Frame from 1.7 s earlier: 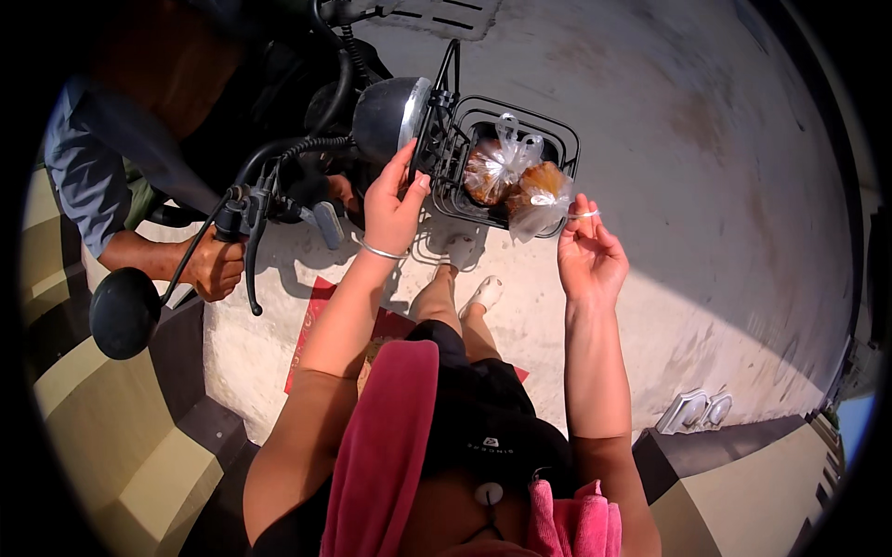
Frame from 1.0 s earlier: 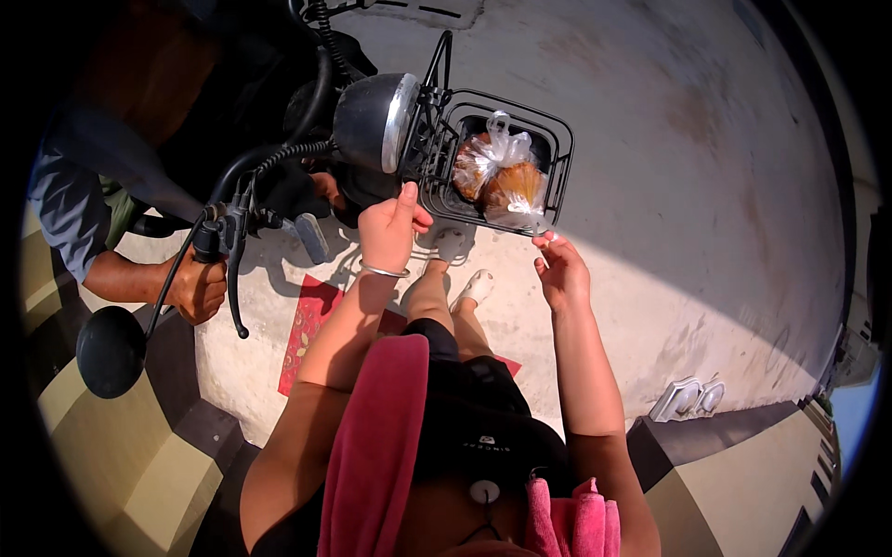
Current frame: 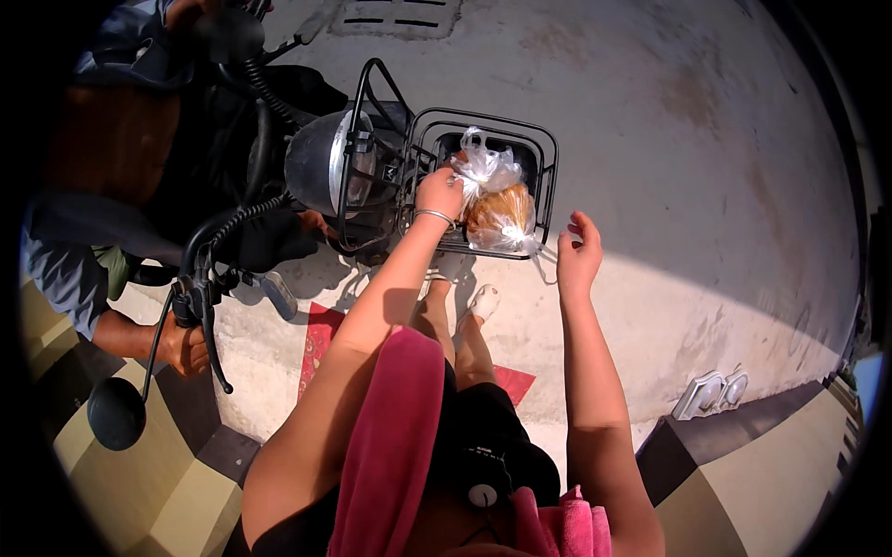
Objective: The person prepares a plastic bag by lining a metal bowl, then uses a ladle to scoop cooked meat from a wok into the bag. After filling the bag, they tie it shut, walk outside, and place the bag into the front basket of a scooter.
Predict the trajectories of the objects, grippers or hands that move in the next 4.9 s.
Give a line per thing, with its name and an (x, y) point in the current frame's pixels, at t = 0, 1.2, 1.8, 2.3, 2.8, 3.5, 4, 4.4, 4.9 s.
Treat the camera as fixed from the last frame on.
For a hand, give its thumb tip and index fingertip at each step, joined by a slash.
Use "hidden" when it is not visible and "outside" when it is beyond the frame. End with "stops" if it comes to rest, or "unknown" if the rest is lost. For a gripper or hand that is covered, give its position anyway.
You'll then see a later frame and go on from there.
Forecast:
black wire basket lid: (362, 156) (362, 156) (362, 156) (362, 156) (362, 156) (362, 156) (362, 156) (495, 183) (490, 188)
left hand: (461, 182)/(450, 171) (490, 176)/(484, 164) (478, 178)/(481, 176) (477, 172)/(482, 165) (463, 180)/(460, 179) (451, 169)/(458, 165) (394, 251)/(358, 221) (509, 248)/(507, 221) (512, 274)/(522, 227)
right hand: (563, 233)/(580, 213) (495, 151)/(490, 129) (510, 194)/(503, 189) (481, 169)/(477, 165) (489, 173)/(491, 170) (490, 173)/(496, 167) (590, 236)/(586, 224) (561, 363)/(557, 356) (579, 419)/(576, 415)

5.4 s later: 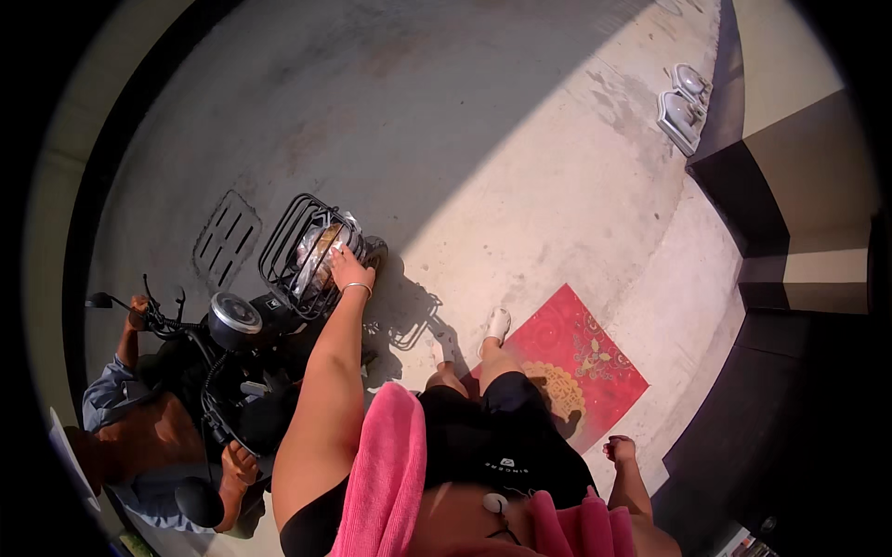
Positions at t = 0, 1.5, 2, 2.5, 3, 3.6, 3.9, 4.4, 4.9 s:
left hand: (366, 268)/(341, 245) (717, 498)/(711, 497) (690, 530)/(693, 525) (706, 500)/(707, 496) (718, 513)/(720, 507) (728, 518)/(729, 514) (731, 514)/(732, 511) (727, 539)/(727, 536) outside/(706, 556)
right hand: (611, 440)/(609, 438) outside outside outside outside outside outside outside outside

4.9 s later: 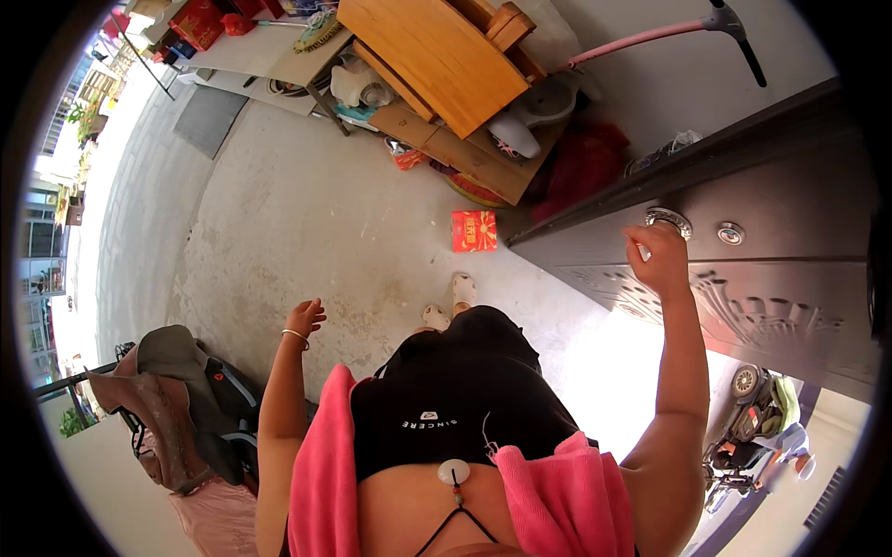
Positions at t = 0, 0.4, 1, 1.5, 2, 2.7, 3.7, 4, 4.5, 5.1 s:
dark metal gate door with lock: (718, 265) (731, 262) (745, 338) (736, 398) (750, 430) (750, 410) (700, 350) stops
sliding gate bolt with green knob: hidden hidden (668, 305) (668, 305) (685, 463) (709, 480) (709, 480) (703, 482) (697, 489) hidden
left hand: (317, 299)/(320, 304) (352, 288)/(349, 289) (412, 262)/(406, 266) (423, 220)/(414, 223) (544, 295)/(546, 280) (497, 312)/(485, 302) (542, 315)/(528, 310) (546, 310)/(531, 307) (391, 340)/(374, 344) (306, 331)/(296, 333)
right hand: (632, 242)/(629, 233) (632, 282)/(630, 279) (660, 389)/(658, 381) (667, 432)/(654, 421) (694, 464)/(686, 462) (710, 478)/(702, 476) (711, 476)/(701, 477) (700, 488)/(705, 476) (669, 489)/(674, 470) (608, 296)/(592, 295)

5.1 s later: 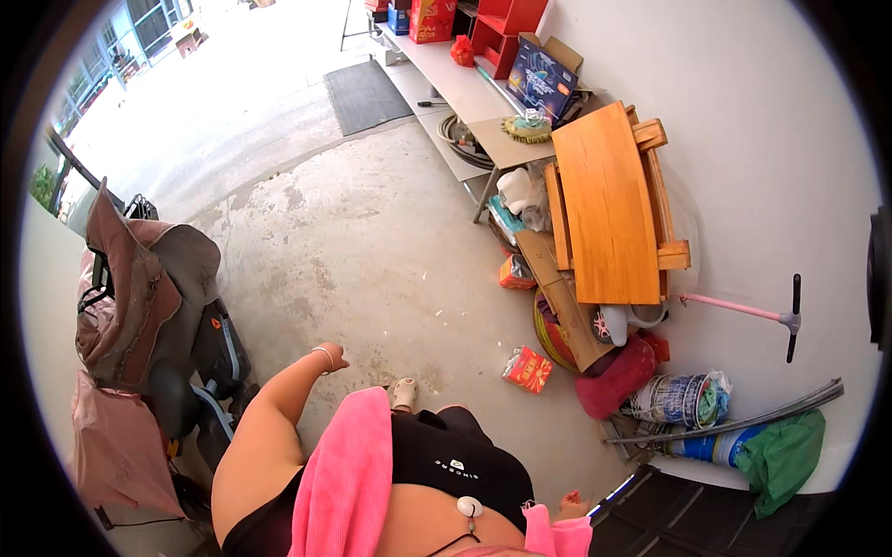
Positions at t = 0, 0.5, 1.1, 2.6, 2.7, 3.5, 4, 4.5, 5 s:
left hand: (350, 366)/(339, 358) (299, 314)/(294, 321) (259, 281)/(256, 293) (155, 137)/(154, 143) (157, 150)/(156, 156) (118, 165)/(118, 169) (116, 173)/(115, 176) (99, 185)/(99, 188) (110, 173)/(113, 176)
right hand: (591, 502)/(579, 494) (579, 313)/(567, 319) (433, 149)/(436, 160) (250, 83)/(252, 86) (238, 84)/(241, 87) (192, 96)/(194, 97) (151, 106)/(153, 107) (130, 122)/(132, 122) (103, 156)/(104, 155)

